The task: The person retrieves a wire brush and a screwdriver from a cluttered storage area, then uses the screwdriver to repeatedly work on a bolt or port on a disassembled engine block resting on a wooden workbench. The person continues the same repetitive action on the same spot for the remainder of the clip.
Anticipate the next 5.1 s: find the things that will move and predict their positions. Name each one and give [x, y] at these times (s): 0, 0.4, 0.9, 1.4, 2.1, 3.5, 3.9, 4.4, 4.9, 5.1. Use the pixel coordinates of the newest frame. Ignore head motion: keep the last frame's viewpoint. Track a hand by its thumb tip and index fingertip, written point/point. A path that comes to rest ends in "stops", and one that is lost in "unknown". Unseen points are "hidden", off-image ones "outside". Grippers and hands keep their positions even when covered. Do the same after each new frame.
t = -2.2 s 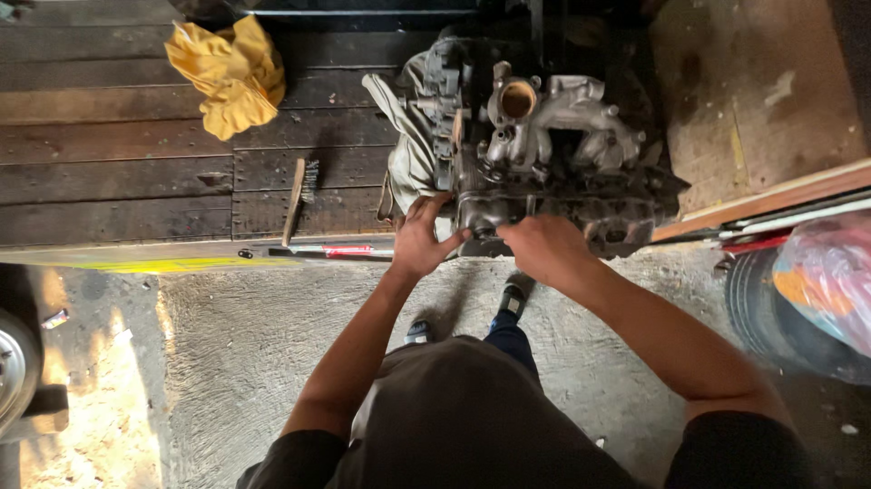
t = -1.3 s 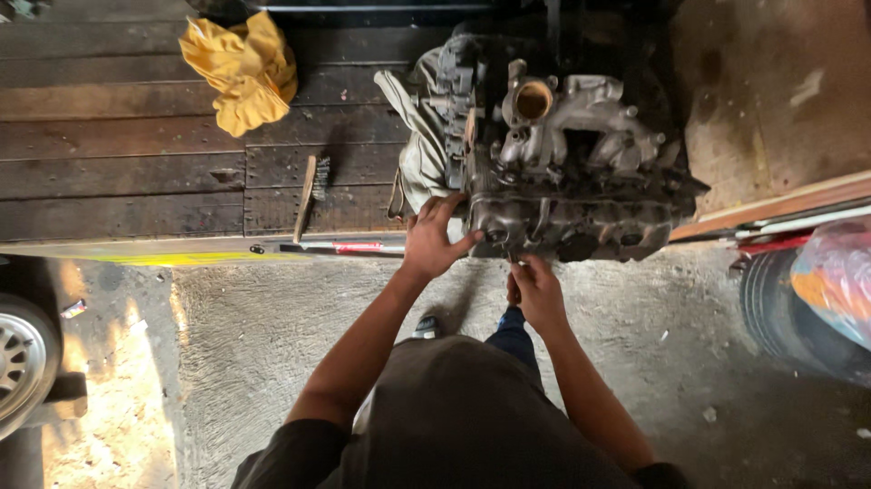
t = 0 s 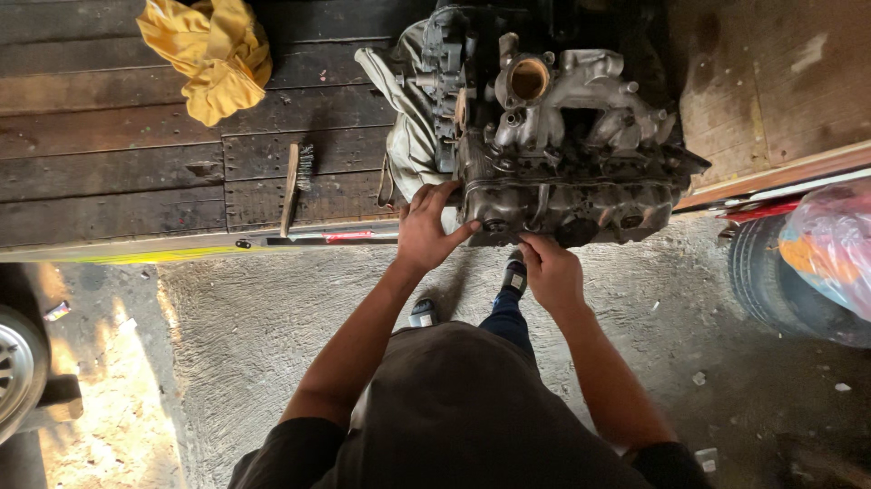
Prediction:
small metal wrench: [514, 236] [514, 231] [513, 221] [504, 220] [529, 218] [487, 247] [490, 246] [498, 245] [511, 236] [510, 231]
right hand: [522, 246]/[522, 234] [524, 244]/[522, 232] [536, 233]/[526, 228] [535, 230]/[528, 231] [538, 218]/[529, 205] [486, 254]/[486, 247] [489, 256]/[486, 249] [497, 255]/[494, 245] [518, 251]/[515, 237] [522, 246]/[516, 234]

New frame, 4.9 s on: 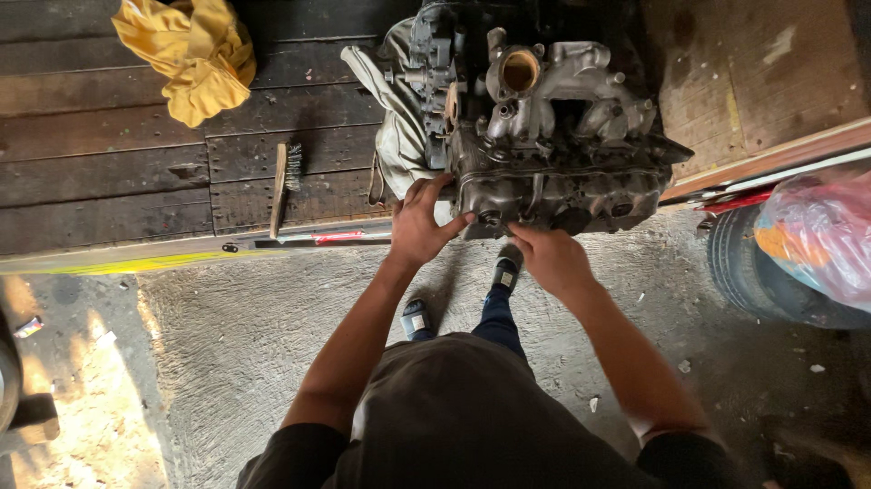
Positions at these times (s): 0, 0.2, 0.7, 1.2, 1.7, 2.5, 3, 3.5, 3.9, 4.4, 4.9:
small metal wrench: [505, 228] [504, 223] [499, 214] [500, 218] [500, 222] [501, 238] [491, 242] [494, 238] [492, 238] [491, 238] [522, 229]
right hand: [512, 242]/[509, 229] [517, 237]/[510, 226] [531, 227]/[518, 227] [514, 221]/[514, 221] [509, 233]/[503, 223] [505, 251]/[504, 237] [493, 250]/[489, 244] [496, 247]/[493, 238] [495, 247]/[492, 237] [492, 245]/[488, 239] [520, 241]/[518, 232]

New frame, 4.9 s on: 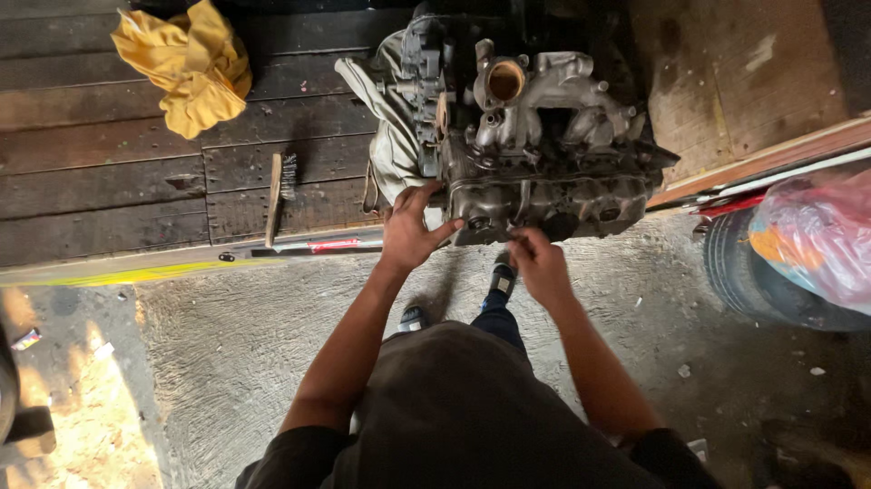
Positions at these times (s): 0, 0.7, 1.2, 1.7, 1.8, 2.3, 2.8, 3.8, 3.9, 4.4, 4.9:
small metal wrench: [513, 235] [485, 244] [489, 242] [493, 240] [494, 241] [486, 246] [490, 246] [498, 234] [497, 233] [494, 224] [495, 245]
right hand: [511, 247]/[509, 239] [490, 249]/[489, 244] [491, 250]/[491, 244] [498, 247]/[502, 240] [496, 249]/[499, 244] [489, 256]/[486, 253] [491, 253]/[490, 249] [502, 241]/[507, 235] [503, 241]/[508, 237] [505, 227]/[507, 230] [497, 253]/[497, 245]

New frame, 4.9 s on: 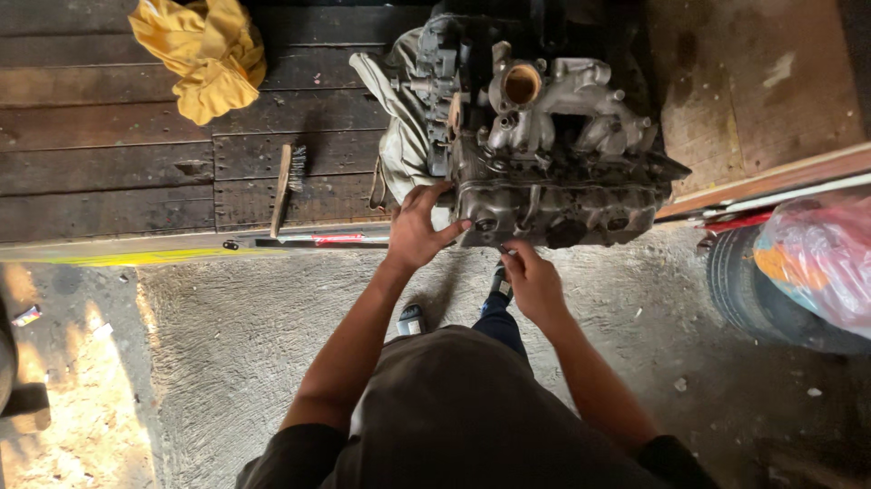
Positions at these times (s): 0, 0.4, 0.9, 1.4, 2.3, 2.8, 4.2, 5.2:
small metal wrench: [502, 249] [491, 244] [485, 243] [488, 240] [496, 245] [487, 245] [508, 212] [488, 247]
right hand: [504, 257]/[503, 249] [491, 253]/[487, 249] [486, 251]/[483, 244] [489, 247]/[485, 244] [499, 255]/[494, 248] [488, 252]/[487, 246] [515, 213]/[515, 209] [491, 258]/[485, 251]

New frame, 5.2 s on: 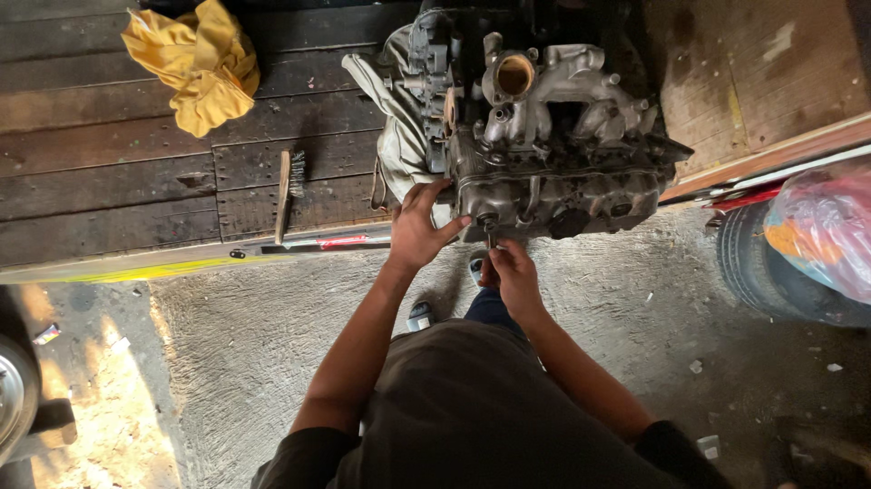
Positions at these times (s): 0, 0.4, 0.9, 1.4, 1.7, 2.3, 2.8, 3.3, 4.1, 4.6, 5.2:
small metal wrench: [490, 240] [485, 239] [487, 240] [493, 238] [502, 232] [492, 216] [491, 216] [506, 235] [481, 232] [488, 237] [492, 232]
right hand: [493, 251]/[487, 244] [486, 251]/[478, 245] [486, 251]/[484, 246] [493, 250]/[491, 244] [509, 245]/[508, 232] [521, 226]/[513, 231] [513, 231]/[501, 230] [512, 247]/[502, 236] [488, 238]/[478, 234] [490, 246]/[488, 236] [497, 241]/[499, 231]

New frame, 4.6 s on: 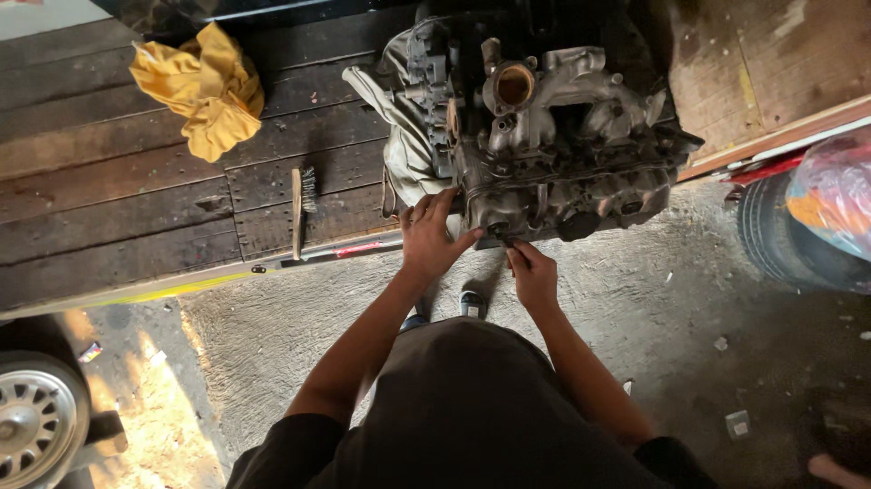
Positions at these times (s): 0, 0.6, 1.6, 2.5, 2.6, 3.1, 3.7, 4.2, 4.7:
left hand: [482, 233]/[453, 188] [482, 232]/[449, 184] [474, 226]/[439, 178] stops
right hand: [510, 251]/[506, 240] [517, 247]/[517, 236] [518, 231]/[519, 234] [505, 248]/[498, 242] [501, 248]/[494, 243] [497, 249]/[490, 242] [501, 248]/[495, 236] [508, 243]/[504, 233] [507, 243]/[510, 234]

